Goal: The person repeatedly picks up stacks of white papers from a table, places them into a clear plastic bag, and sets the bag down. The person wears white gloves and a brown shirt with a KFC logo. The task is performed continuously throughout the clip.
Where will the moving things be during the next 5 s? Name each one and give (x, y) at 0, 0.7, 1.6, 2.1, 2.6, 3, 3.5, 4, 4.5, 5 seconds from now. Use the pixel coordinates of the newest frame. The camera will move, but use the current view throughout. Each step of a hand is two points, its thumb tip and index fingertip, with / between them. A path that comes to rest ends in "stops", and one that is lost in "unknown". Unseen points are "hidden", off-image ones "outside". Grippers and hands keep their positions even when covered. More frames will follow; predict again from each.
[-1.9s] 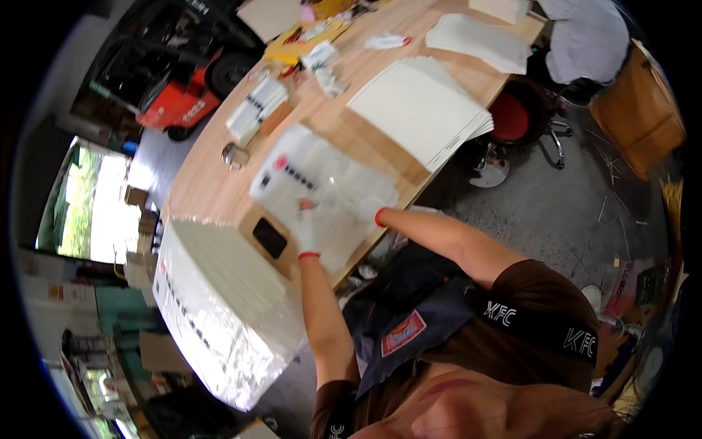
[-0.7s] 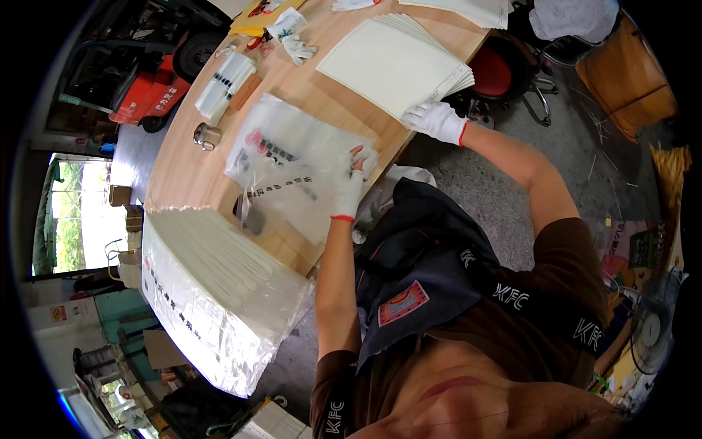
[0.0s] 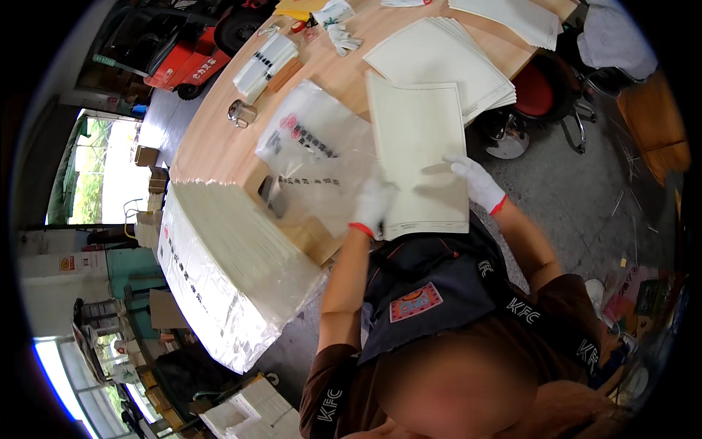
clear printed plastic bag: (318, 187) (306, 220) (353, 200) (369, 223) (355, 189) (247, 254) (198, 283) stops
sheaf of white papers: (420, 157) (349, 195) (372, 213) (367, 222) (349, 180) (243, 243) (193, 275) stops
clear printed plastic bag: hidden hidden hidden hidden hidden (293, 188) (293, 188) (305, 184) (322, 190) (329, 194)
left hand: (402, 184)/(392, 164) (367, 224)/(361, 189) (370, 243)/(367, 234) (378, 302)/(374, 307) (363, 255)/(362, 255) (265, 330)/(259, 330) (302, 323)/(293, 315) (367, 223)/(363, 220) (309, 188)/(306, 176) (433, 229)/(441, 212)
right hand: (454, 165)/(443, 155) (413, 198)/(417, 182) (426, 185)/(425, 176) (462, 260)/(470, 255) (431, 177)/(432, 179) (336, 237)/(326, 237) (344, 304)/(352, 299) (409, 245)/(414, 248) (411, 195)/(401, 187) (366, 194)/(364, 188)

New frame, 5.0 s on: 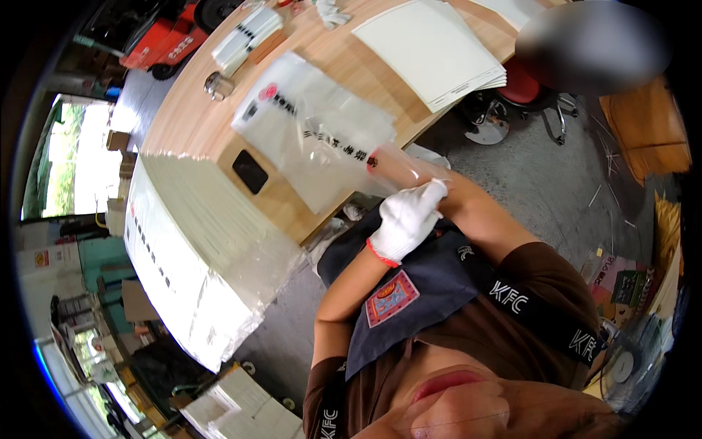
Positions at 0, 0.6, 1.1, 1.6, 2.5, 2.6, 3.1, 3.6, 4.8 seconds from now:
clear printed plastic bag: (335, 148) (314, 140) (298, 157) (317, 178) (318, 142) (319, 156) (354, 198) (352, 180) (167, 259)
sheaf of white papers: (426, 53) (431, 47) (410, 133) (414, 121) (360, 155) (360, 170) (357, 197) (346, 168) (161, 250)
left hand: (428, 203)/(439, 185) (386, 147)/(383, 138) (375, 157)/(373, 149) (333, 144)/(327, 124) (393, 162)/(396, 147) (381, 177)/(381, 166) (370, 280)/(365, 284) (356, 278)/(349, 272) (303, 278)/(300, 266)
right hand: (353, 167)/(351, 160) (442, 104)/(440, 96) (461, 136)/(448, 137) (442, 163)/(441, 149) (388, 181)/(388, 170) (399, 204)/(386, 183) (453, 221)/(459, 216) (452, 207)/(459, 206) (317, 252)/(329, 258)

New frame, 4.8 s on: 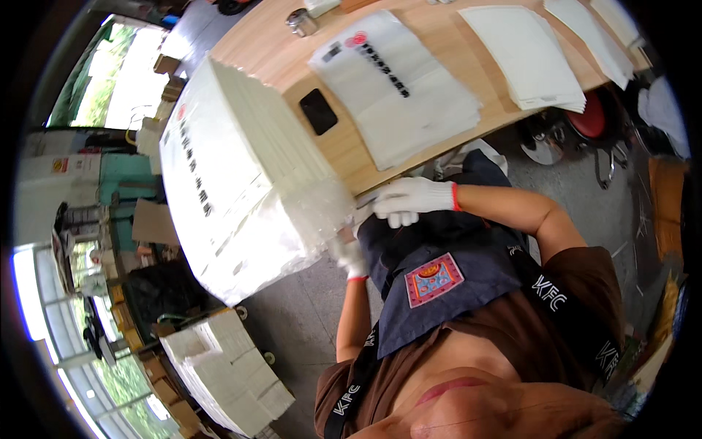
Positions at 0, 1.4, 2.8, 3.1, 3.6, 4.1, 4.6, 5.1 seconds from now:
clear printed plastic bag: (395, 90) (416, 104) (412, 121) (427, 143) (415, 92) (412, 103) (422, 152) (427, 138)
sheaf of white papers: (521, 57) (521, 57) (498, 106) (499, 109) (469, 144) (438, 136) (429, 169) (424, 123)
left hand: (344, 235)/(345, 222) (486, 140)/(494, 135) (507, 158)/(492, 121) (433, 89)/(430, 75) (453, 188)/(457, 175) (458, 150)/(465, 137) (392, 229)/(391, 229) (404, 237)/(402, 236)
right hand: (378, 209)/(387, 218) (401, 124)/(396, 119) (505, 123)/(500, 118) (525, 140)/(527, 131) (491, 134)/(482, 140) (460, 165)/(458, 150) (495, 195)/(499, 189) (498, 205)/(506, 206)

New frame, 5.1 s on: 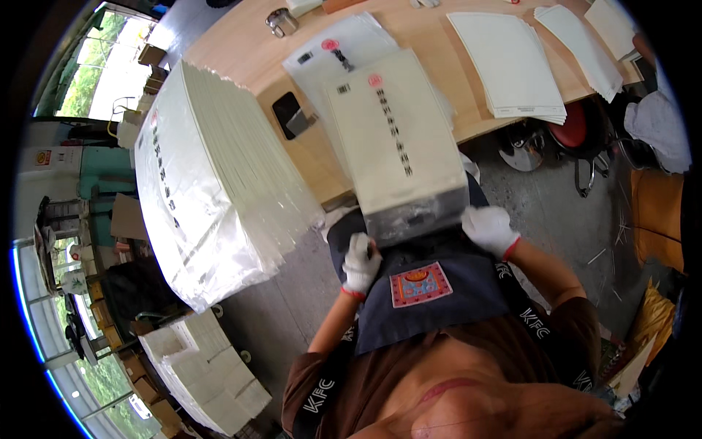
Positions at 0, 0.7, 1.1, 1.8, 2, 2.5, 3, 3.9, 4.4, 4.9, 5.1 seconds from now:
clear printed plastic bag: (397, 148) (385, 140) (198, 178) (177, 189) stops
sheaf of white papers: (395, 132) (383, 129) (178, 155) (172, 178) stops
clear printed plastic bag: hidden hidden (358, 120) (366, 136) (371, 136) (387, 137) (395, 161) (377, 109) (366, 118) (372, 148) (361, 148)
sheaf of white papers: (505, 64) (505, 64) (505, 64) (505, 64) (505, 64) (505, 64) (505, 64) (515, 66) (483, 130) (488, 124) (420, 140)
left hand: (371, 245)/(368, 245) (361, 207)/(359, 216) (164, 298)/(146, 291) (413, 201)/(406, 192) (427, 196)/(418, 190) (390, 161)/(392, 163) (432, 148)/(435, 127) (442, 123)/(445, 114) (438, 139)/(435, 134) (403, 127)/(392, 101) (366, 133)/(369, 96)
right hand: (468, 216)/(475, 218) (462, 164)/(457, 172) (306, 150)/(298, 154) (459, 119)/(447, 128) (470, 164)/(460, 173) (432, 175)/(437, 179) (432, 154)/(430, 149) (503, 117)/(504, 108) (511, 146)/(507, 137) (491, 164)/(491, 149) (469, 166)/(472, 158)

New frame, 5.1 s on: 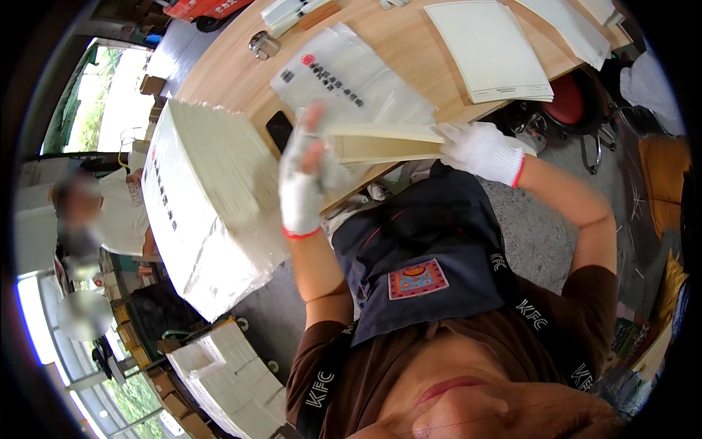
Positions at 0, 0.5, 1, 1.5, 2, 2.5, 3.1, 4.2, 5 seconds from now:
clear printed plastic bag: (335, 159) (340, 105) (356, 152) (383, 179) (379, 150) (208, 212) (177, 216) stops
sheaf of white papers: (389, 143) (392, 138) (367, 166) (384, 177) (374, 135) (194, 196) (172, 206) stops
clear printed plastic bag: hidden hidden hidden hidden hidden hidden (351, 105) (352, 106) (355, 130)
left hand: (328, 146)/(331, 110) (420, 170)/(438, 153) (420, 216)/(419, 204) (387, 270)/(380, 270) (355, 225)/(350, 223) (205, 301)/(200, 296) (355, 211)/(346, 202) (357, 134)/(354, 139) (357, 125)/(353, 120)
right hand: (449, 159)/(451, 150) (409, 144)/(403, 137) (442, 173)/(438, 148) (472, 235)/(479, 233) (468, 166)/(467, 165) (296, 171)/(299, 175) (368, 243)/(377, 237) (389, 157)/(390, 166) (425, 134)/(436, 144)

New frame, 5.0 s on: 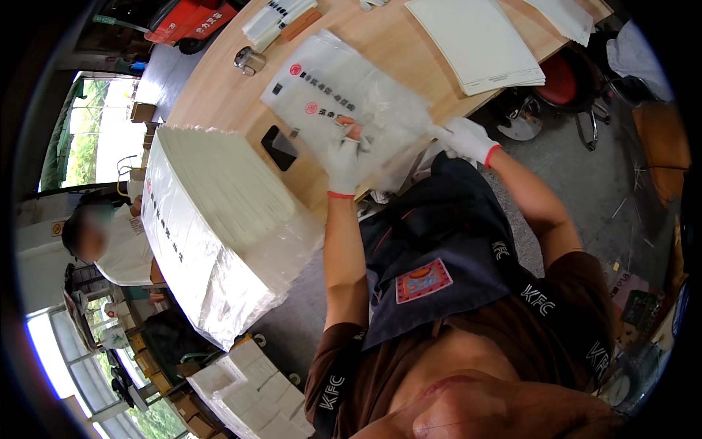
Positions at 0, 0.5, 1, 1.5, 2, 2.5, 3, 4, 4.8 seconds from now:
clear printed plastic bag: (356, 132) (348, 121) (336, 116) (329, 136) (320, 120) (349, 91) (364, 146) (385, 161) (181, 226)
sheaf of white papers: (474, 42) (474, 42) (478, 39) (449, 118) (399, 117) (398, 130) (383, 163) (379, 152) (162, 214)
left hand: (358, 127)/(353, 122) (415, 144)/(415, 135) (433, 111)/(432, 104) (429, 148)/(421, 131) (303, 117)/(306, 90) (413, 172)/(424, 150) (424, 208)/(421, 206) (364, 242)/(363, 243) (173, 338)/(183, 332)
right hand: (428, 131)/(439, 140) (422, 139)/(415, 133) (480, 89)/(476, 81) (474, 126)/(462, 119) (474, 144)/(472, 134) (414, 129)/(410, 124) (444, 161)/(446, 147) (472, 172)/(471, 172) (220, 196)/(239, 197)

